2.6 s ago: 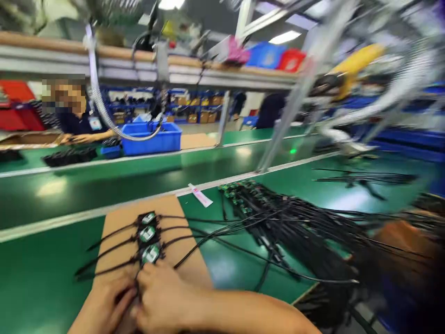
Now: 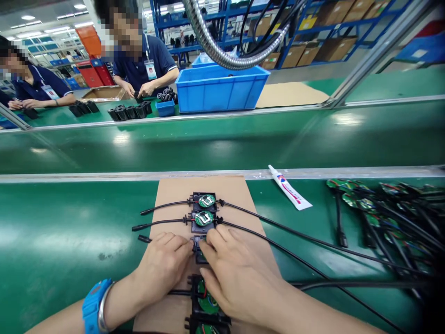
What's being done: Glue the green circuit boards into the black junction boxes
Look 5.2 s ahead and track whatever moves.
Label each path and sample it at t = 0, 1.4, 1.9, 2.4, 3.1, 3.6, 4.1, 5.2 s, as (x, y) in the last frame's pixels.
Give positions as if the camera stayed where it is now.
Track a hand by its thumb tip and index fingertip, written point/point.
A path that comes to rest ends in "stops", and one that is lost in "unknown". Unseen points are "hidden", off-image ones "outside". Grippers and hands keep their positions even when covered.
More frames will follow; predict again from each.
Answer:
green circuit board with cables: (204, 218) (204, 218) (204, 218) (207, 216) (203, 222) (203, 224) (202, 226) (210, 226)
green circuit board with cables: (199, 249) (212, 248) (211, 254) (210, 260) stops
black junction box: (203, 221) (203, 221) (203, 221) (203, 221) (204, 223) (203, 224) (203, 226) (210, 226)
black junction box: (200, 250) (212, 251) (211, 256) (210, 262) stops
left hand: (187, 251)/(193, 249) (200, 273)/(222, 255) unknown
right hand: (203, 270)/(201, 252) (232, 249)/(233, 257) (229, 258)/(226, 254) (234, 224)/(225, 221) (218, 226)/(218, 230) unknown

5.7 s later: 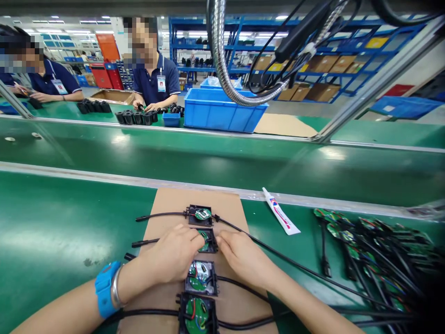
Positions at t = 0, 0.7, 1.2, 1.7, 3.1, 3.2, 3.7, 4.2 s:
left hand: (195, 250)/(199, 250) (196, 259)/(211, 243) (182, 213)/(183, 211) (189, 208)/(187, 210) (187, 211)/(184, 212) (184, 209)/(183, 205) (183, 220)/(195, 211) (195, 220)/(196, 223)
right hand: (217, 235)/(222, 250) (220, 240)/(219, 242) (229, 218)/(225, 216) (215, 212)/(217, 220) (206, 224)/(205, 228) (206, 224)/(206, 230) (213, 231)/(201, 221) (217, 211)/(218, 217)

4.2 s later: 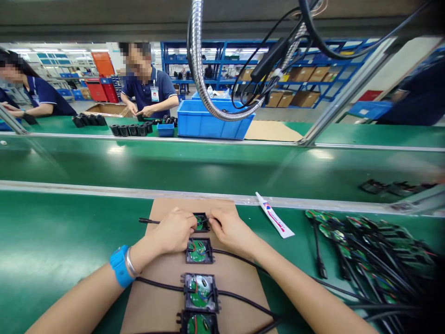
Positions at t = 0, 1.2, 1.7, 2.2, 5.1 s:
black junction box: (200, 223) (201, 225) (186, 222) (184, 223) hidden
right hand: (212, 219)/(213, 225) (209, 229)/(208, 228) (179, 236)/(184, 233) (178, 232)/(184, 229) unknown

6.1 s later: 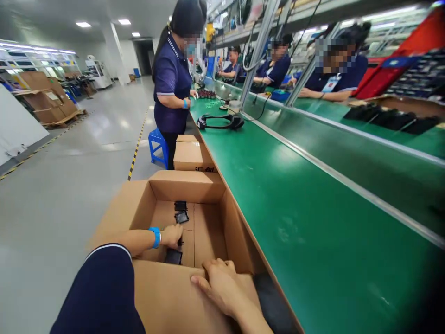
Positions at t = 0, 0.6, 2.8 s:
black junction box: (181, 218) (185, 234) hidden
right hand: (194, 278)/(202, 277) (196, 299)/(204, 269) unknown

